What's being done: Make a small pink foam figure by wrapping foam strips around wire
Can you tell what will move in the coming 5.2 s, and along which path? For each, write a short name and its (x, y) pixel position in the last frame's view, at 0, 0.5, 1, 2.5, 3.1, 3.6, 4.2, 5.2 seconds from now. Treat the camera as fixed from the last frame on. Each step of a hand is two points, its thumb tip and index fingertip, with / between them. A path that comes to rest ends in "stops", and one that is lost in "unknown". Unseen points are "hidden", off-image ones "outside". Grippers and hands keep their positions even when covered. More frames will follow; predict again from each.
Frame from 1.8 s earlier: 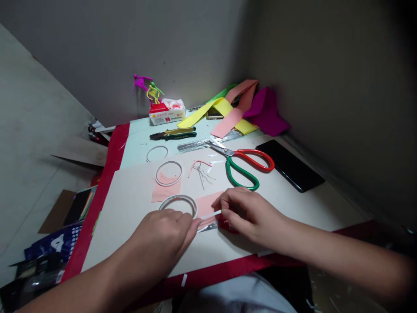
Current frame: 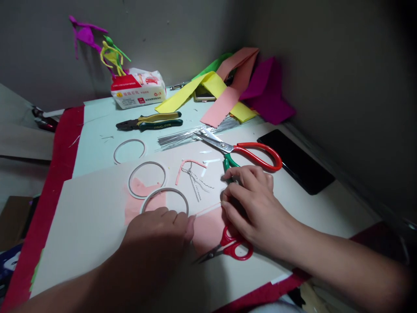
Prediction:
white double-sided tape roll: (165, 206) (166, 205) (166, 205) (165, 207) (158, 212) (160, 214) (159, 212) (158, 217)
small red scissors: (225, 247) (225, 247) (225, 247) (225, 247) (225, 247) (225, 247) (225, 247) (238, 263)
small pink foam rectangle: (208, 230) (208, 230) (208, 230) (208, 230) (201, 227) (200, 232) (206, 223) (210, 241)
left hand: (174, 230)/(179, 240) (182, 222)/(178, 235) (188, 217)/(177, 232) (169, 229)/(173, 243) (157, 237)/(164, 248) (171, 236)/(166, 250) (173, 234)/(167, 244) (165, 238)/(164, 248)
right hand: (228, 199)/(227, 204) (228, 200)/(227, 205) (230, 202)/(233, 207) (215, 281)/(209, 235) (205, 309)/(197, 241) outside/(200, 246) (192, 309)/(189, 248) (259, 257)/(245, 255)

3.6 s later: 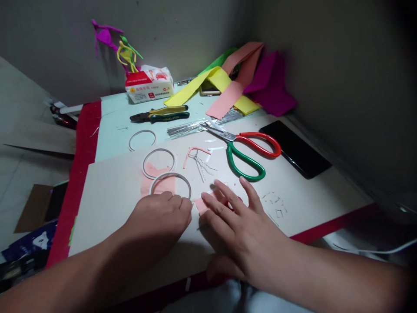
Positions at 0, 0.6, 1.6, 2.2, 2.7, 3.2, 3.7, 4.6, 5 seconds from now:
white double-sided tape roll: (171, 190) (169, 188) (169, 193) (169, 194) (176, 205) (175, 209) (174, 213) (182, 207) (179, 205)
small red scissors: (220, 198) (220, 198) (237, 231) (219, 240) (223, 247) (220, 247) (222, 254) (221, 248) (225, 246)
small pink foam rectangle: (205, 205) (210, 198) (213, 211) (214, 195) (199, 188) (205, 193) (209, 204) (203, 209) (206, 208)
left hand: (180, 207)/(176, 218) (182, 206)/(177, 214) (175, 209)/(174, 217) (177, 211)/(172, 223) (175, 221)/(171, 231) (176, 224)/(169, 235) (171, 236)/(163, 241) (178, 228)/(172, 226) (176, 229)/(169, 224)
right hand: (205, 261)/(204, 215) (198, 257)/(195, 216) (254, 221)/(243, 222) (228, 266)/(243, 268) (237, 278)/(238, 286) (234, 275)/(233, 281) (248, 278)/(255, 280) (245, 265)/(247, 273) (239, 264)/(251, 273)

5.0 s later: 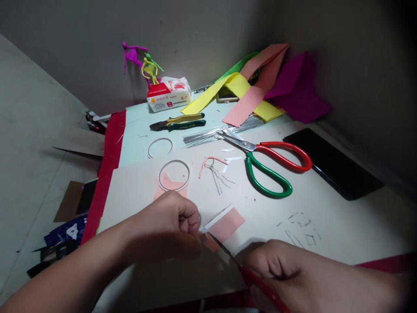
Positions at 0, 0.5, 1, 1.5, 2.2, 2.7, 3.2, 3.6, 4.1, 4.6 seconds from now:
white double-sided tape roll: (196, 222) (192, 219) (189, 216) (189, 221) (193, 213) (194, 209) (194, 204) (200, 211) (201, 208) (196, 206)
small red scissors: (244, 272) (249, 217) (242, 207) (278, 217) (262, 274) (256, 238) (233, 229) (240, 233) stops
small pink foam rectangle: (223, 227) (218, 232) (232, 237) (243, 255) (228, 232) (234, 217) (228, 212) (224, 223) stops
left hand: (192, 247)/(185, 242) (191, 243)/(184, 244) (187, 236)/(180, 239) (187, 240)/(182, 251) (196, 229)/(192, 241) (195, 223)/(192, 233) (192, 219)/(189, 231) (201, 226)/(200, 235) (206, 226)/(206, 237) (214, 224)/(211, 245)
right hand: (262, 298)/outside (244, 227)/(229, 218) (236, 221)/(235, 199) (276, 232)/(269, 218) (264, 265)/(251, 270) (266, 240)/(273, 252) (260, 235)/(246, 235) (252, 231)/(234, 227) (222, 226)/(222, 229) (222, 209)/(227, 216)

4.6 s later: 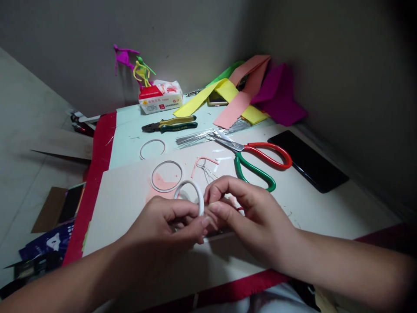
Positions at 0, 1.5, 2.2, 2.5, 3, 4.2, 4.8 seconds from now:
white double-sided tape roll: (189, 202) (177, 201) (177, 199) (177, 199) (177, 199) (183, 203) (184, 202)
left hand: (206, 218)/(203, 238) (185, 213)/(187, 226) (188, 212)/(187, 223) (192, 209)/(186, 223) (193, 210)/(186, 222) (198, 213)/(187, 227) (199, 213)/(186, 228)
right hand: (213, 203)/(217, 209) (236, 197)/(237, 200) (235, 195)/(236, 200) (236, 196)/(236, 200) (238, 196)/(239, 201) (223, 248)/(212, 229) (231, 241)/(224, 223)

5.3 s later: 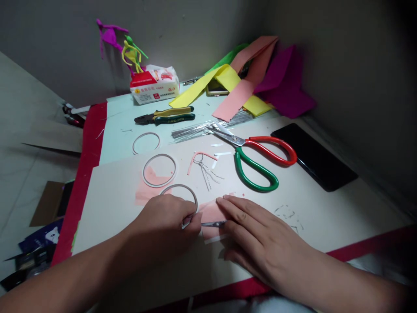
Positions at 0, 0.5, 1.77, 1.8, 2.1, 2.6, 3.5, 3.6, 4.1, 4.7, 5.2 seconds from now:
white double-sided tape roll: (179, 203) (177, 203) (172, 199) (172, 199) (172, 198) (172, 197) (174, 196) (173, 196) (172, 195) stops
left hand: (196, 213)/(180, 228) (193, 213)/(178, 229) (185, 214)/(177, 226) (185, 214)/(177, 226) (185, 214)/(177, 225) (185, 212)/(177, 223) (187, 211)/(183, 216) (187, 210)/(182, 217) (185, 209)/(181, 216) (185, 208)/(180, 214) (185, 208)/(182, 211)
right hand: (226, 247)/(223, 225) (222, 251)/(220, 223) (203, 285)/(207, 229) (203, 283)/(207, 229) (206, 269)/(202, 230) (203, 271)/(203, 232) (204, 263)/(204, 231) (203, 263)/(203, 230) (198, 271)/(201, 229) (194, 272)/(196, 225) (193, 274)/(196, 224)

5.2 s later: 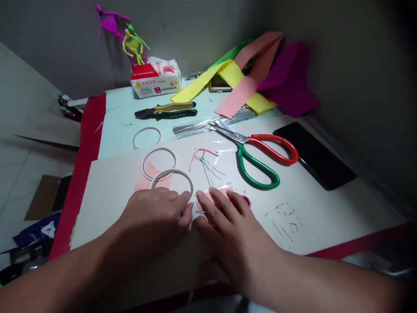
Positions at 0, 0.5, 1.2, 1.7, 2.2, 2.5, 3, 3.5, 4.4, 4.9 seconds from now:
small red scissors: (205, 211) (217, 211) (232, 210) (225, 222) (218, 236) (215, 233) (216, 231) stops
small pink foam rectangle: (210, 203) (210, 203) (210, 203) (210, 203) (208, 197) (206, 193) (207, 193) (207, 197) stops
left hand: (186, 203)/(182, 207) (185, 203)/(180, 209) (183, 206)/(176, 216) (183, 207)/(176, 221) unknown
right hand: (194, 268)/(197, 220) (195, 263)/(199, 219) (250, 212)/(242, 210) (230, 235)/(244, 248) (220, 266)/(246, 262) (208, 266)/(237, 265) (210, 270)/(235, 268) (210, 257)/(238, 267) (216, 258)/(242, 257) (211, 258)/(239, 262)

